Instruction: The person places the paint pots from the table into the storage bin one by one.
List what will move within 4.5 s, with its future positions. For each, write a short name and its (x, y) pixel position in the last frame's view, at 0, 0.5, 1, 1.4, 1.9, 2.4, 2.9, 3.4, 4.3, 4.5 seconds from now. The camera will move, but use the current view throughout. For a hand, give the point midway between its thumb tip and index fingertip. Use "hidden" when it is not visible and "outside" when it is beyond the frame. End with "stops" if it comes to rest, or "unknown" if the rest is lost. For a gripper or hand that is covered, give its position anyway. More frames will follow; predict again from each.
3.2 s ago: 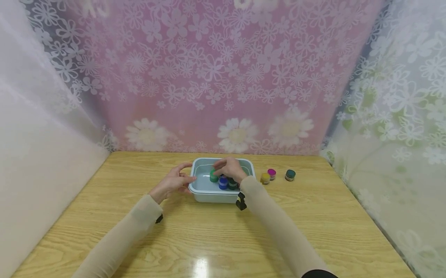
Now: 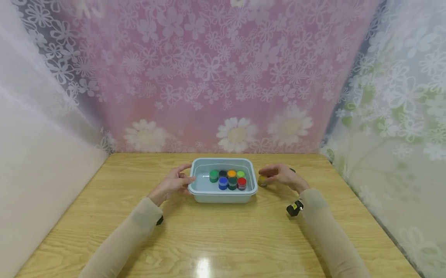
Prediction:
ochre yellow paint pot: (263, 181) (262, 181) (263, 178) (264, 168) (256, 166) (242, 170) (225, 173) (215, 175) (214, 182) (214, 183)
right hand: (266, 176) (265, 179) (266, 176) (266, 167) (259, 164) (244, 169) (227, 172) (217, 174) (217, 179) (216, 180)

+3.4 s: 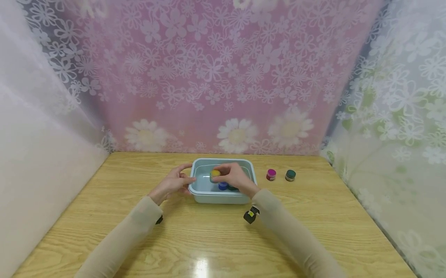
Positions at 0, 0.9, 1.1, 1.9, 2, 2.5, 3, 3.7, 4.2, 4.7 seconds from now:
right hand: (217, 175) (217, 180) (217, 180) (219, 178) (221, 177) (229, 172) (245, 166) (264, 162) (273, 164) (272, 169)

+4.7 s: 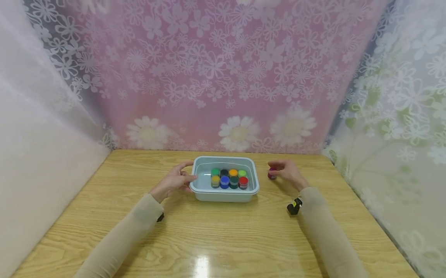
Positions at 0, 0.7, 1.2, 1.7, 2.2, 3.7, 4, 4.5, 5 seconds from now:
magenta paint pot: (272, 174) (270, 173) (265, 167) (259, 161) (245, 160) (207, 161) (206, 163) (205, 168) (206, 171)
right hand: (274, 167) (272, 171) (266, 165) (261, 159) (246, 157) (208, 159) (207, 161) (206, 167) (208, 170)

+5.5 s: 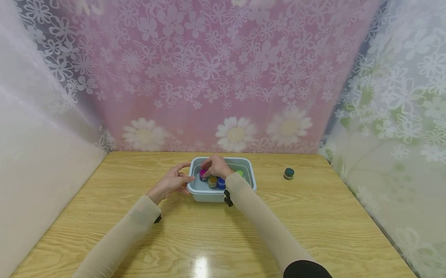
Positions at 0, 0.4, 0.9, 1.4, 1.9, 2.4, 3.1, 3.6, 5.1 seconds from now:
dark teal paint pot: (289, 174) (289, 174) (289, 174) (289, 174) (289, 174) (289, 174) (289, 174) (289, 174) (277, 174)
right hand: (207, 171) (208, 171) (217, 165) (232, 161) (245, 158) (257, 161) (279, 163) (289, 167) (280, 172)

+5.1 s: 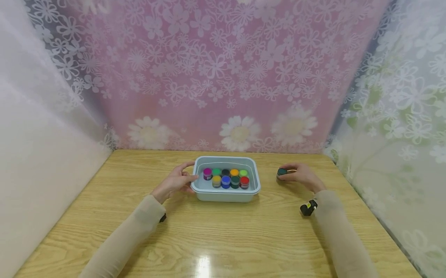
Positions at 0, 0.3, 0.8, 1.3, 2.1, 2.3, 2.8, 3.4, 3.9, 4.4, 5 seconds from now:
dark teal paint pot: (282, 174) (277, 171) (269, 167) (262, 165) (236, 166) (231, 168) (216, 168) (206, 171) (206, 177) (207, 179) (207, 181)
right hand: (284, 172) (280, 170) (272, 166) (264, 164) (237, 166) (232, 168) (218, 168) (207, 169) (208, 176) (209, 178) (211, 178)

